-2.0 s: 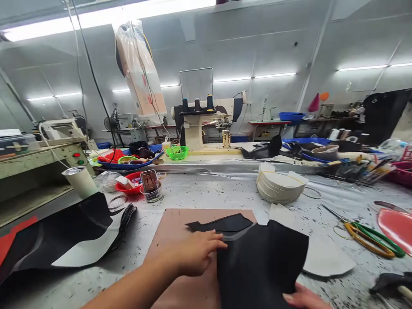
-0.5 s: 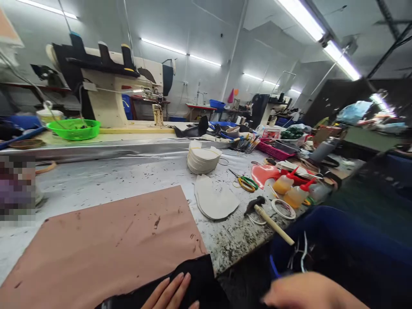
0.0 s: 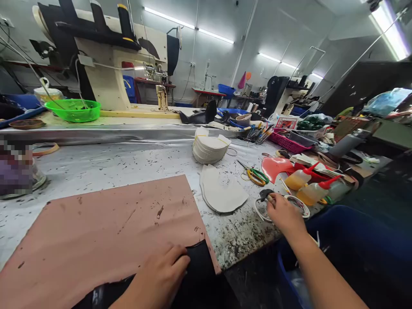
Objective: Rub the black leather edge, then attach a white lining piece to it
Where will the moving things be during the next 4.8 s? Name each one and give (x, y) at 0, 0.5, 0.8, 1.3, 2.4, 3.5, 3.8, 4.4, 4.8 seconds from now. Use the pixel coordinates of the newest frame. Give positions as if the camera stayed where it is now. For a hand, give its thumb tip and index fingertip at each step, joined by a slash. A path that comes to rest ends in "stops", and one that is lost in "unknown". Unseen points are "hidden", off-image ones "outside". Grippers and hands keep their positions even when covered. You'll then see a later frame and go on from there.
black leather shoe upper: (183, 286) (185, 286) (187, 284) (187, 284) (177, 298) (174, 306) outside outside outside
wooden-handled hammer: (277, 207) (215, 225) (209, 214) (206, 213) (197, 228) (169, 238) (157, 243) (107, 272) (54, 297)
left hand: (178, 267)/(190, 262) (180, 249)/(185, 259) (181, 248)/(190, 255) (181, 250)/(190, 256) (172, 253)/(177, 264) (160, 294)/(173, 281) (153, 301)/(172, 287) (99, 301)/(111, 303) outside
right hand: (268, 203)/(266, 198) (216, 242)/(216, 246) (216, 229)/(213, 233) (209, 233)/(207, 237) (203, 239)/(201, 242) (191, 244)/(187, 249) (189, 248)/(185, 253) (172, 266)/(166, 271) (148, 271)/(142, 279)

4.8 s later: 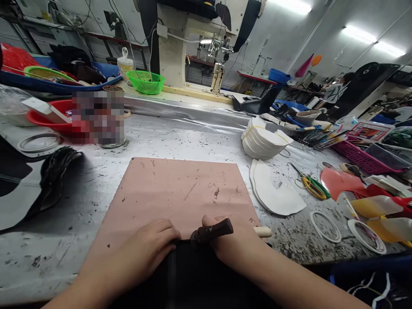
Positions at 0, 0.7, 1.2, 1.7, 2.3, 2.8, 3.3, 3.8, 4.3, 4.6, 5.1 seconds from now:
black leather shoe upper: (192, 279) (182, 279) (178, 280) (173, 285) (170, 287) (164, 293) (163, 294) (169, 291) (167, 295) (170, 302) (172, 302)
wooden-handled hammer: (222, 231) (214, 232) (213, 238) (202, 238) (197, 237) (192, 242) (186, 241) (182, 239) (181, 229) (156, 246) (200, 252)
left hand: (172, 242)/(183, 249) (170, 246)/(178, 252) (170, 251)/(178, 256) (163, 245)/(167, 250) (155, 249)/(165, 255) (152, 257)/(164, 257) (147, 260)/(156, 263) (143, 282)/(157, 271) (133, 300)/(153, 283) (144, 308)/(158, 287) (151, 287)/(167, 270)
right hand: (215, 233)/(209, 236) (205, 234)/(202, 240) (202, 233)/(198, 240) (194, 236)/(190, 242) (193, 237)/(186, 244) (190, 236)/(185, 246) (184, 232)/(180, 240) (176, 239)/(170, 241) (169, 235)/(166, 242) (157, 240)/(153, 244) (196, 246)/(191, 256)

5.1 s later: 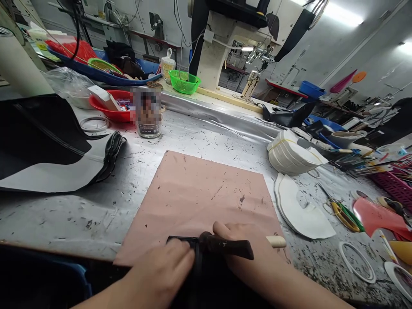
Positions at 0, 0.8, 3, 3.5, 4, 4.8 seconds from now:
black leather shoe upper: (206, 283) (207, 281) (219, 195) (218, 198) (223, 195) (222, 194)
wooden-handled hammer: (233, 245) (218, 232) hidden outside stops
left hand: (188, 265)/(199, 254) (187, 260)/(190, 267) (205, 229)/(228, 210) unknown
right hand: (228, 239)/(223, 248) (218, 228)/(215, 236) unknown

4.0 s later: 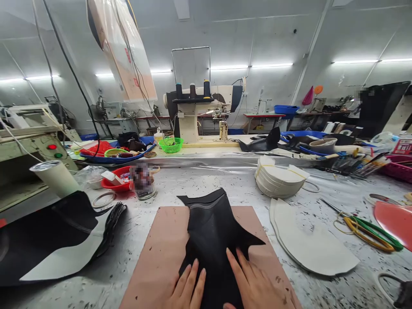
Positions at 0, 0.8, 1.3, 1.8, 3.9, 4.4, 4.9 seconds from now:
black leather shoe upper: (212, 245) (215, 243) (217, 235) (219, 226) (226, 234) stops
white U-shaped lining piece: (306, 244) (306, 244) (306, 244) (298, 224) (280, 308) (235, 282) (241, 293)
left hand: (201, 289)/(206, 270) (221, 290)/(216, 251) unknown
right hand: (233, 292)/(226, 254) (230, 265)/(231, 238) (286, 242)/(280, 236) (301, 259)/(303, 246) unknown

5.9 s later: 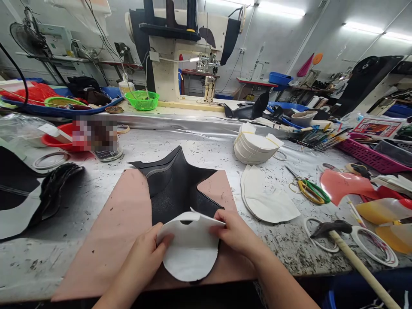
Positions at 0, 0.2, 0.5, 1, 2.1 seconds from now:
white U-shaped lining piece: (191, 245) (194, 244) (193, 244) (191, 242) (183, 238)
left hand: (171, 233)/(163, 245) (172, 232)/(160, 244) (172, 230)/(162, 243) (167, 240)/(167, 248) (177, 213)/(174, 195)
right hand: (213, 229)/(216, 228) (215, 229)/(217, 228) (216, 229)/(219, 229) (215, 224)/(209, 206) (187, 282)/(181, 239)

